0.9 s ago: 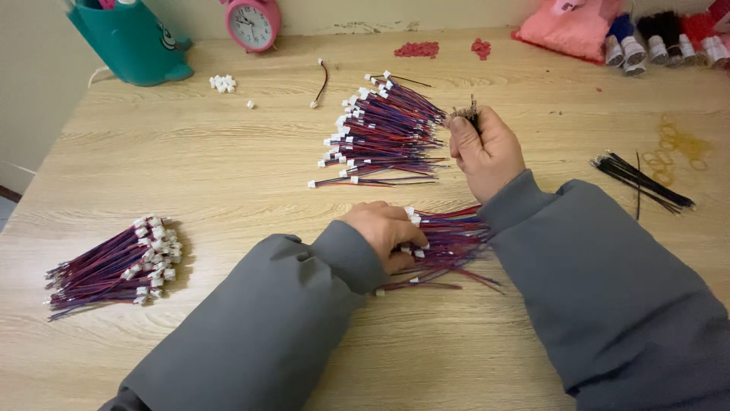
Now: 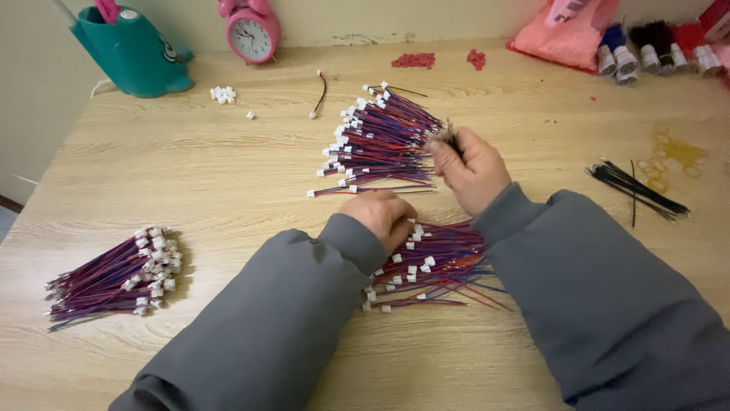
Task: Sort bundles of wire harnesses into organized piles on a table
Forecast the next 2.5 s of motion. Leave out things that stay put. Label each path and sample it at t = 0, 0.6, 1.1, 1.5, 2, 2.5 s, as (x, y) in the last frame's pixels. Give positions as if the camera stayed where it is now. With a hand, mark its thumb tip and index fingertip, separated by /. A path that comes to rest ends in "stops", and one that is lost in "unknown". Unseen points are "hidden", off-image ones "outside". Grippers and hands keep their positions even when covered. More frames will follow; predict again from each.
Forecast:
bundle of black wires: (449, 139) (415, 176) (417, 177) (422, 175) stops
red and blue wire harness with white connector: (436, 227) (410, 205) (412, 208) (420, 207) (418, 199) (415, 194)
left hand: (413, 223)/(416, 216) (384, 190)/(388, 181) (389, 189)/(392, 187) (386, 188)/(391, 181) (383, 185)/(384, 169) (385, 186)/(387, 173)
right hand: (434, 135)/(435, 154) (400, 179)/(399, 185) (403, 183)/(405, 191) (403, 189)/(403, 178) (400, 182)/(400, 181) (403, 180)/(409, 179)

